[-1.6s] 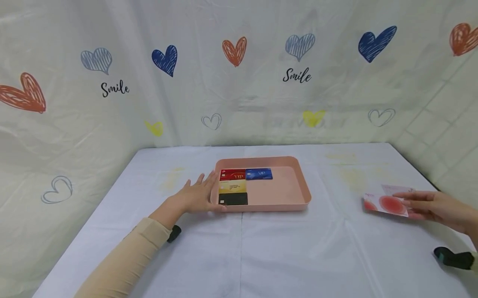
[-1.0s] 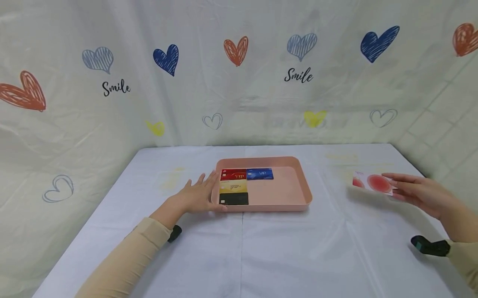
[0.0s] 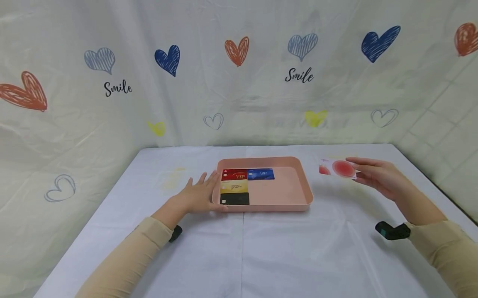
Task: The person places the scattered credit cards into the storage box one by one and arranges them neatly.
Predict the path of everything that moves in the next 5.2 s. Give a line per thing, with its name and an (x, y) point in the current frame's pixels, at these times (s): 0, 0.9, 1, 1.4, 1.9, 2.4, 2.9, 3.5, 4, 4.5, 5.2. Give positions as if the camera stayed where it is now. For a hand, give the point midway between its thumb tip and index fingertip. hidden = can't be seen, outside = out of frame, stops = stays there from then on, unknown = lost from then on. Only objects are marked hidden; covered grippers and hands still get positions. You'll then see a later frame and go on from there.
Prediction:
white card with red circles: (338, 168) (297, 169) (296, 169) (286, 166) (274, 168) (265, 171) (261, 175) (263, 181) (263, 183) stops
right hand: (358, 163) (314, 163) (314, 163) (304, 160) (291, 162) (282, 164) (276, 167) (278, 171) (278, 174) (276, 178) (277, 184)

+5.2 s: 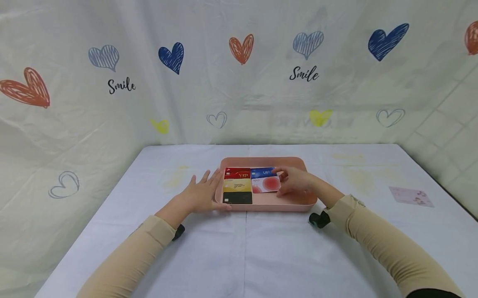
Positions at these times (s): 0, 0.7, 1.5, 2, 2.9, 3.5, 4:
right hand: (280, 184) (280, 187) (280, 188) (279, 187) (278, 186) (280, 184) (290, 174)

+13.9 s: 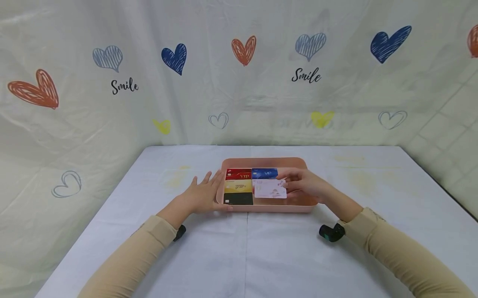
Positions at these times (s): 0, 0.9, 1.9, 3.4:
pale pink floral card: (270, 189) (269, 197) (268, 199) hidden
right hand: (286, 183) (282, 194) (284, 200) unknown

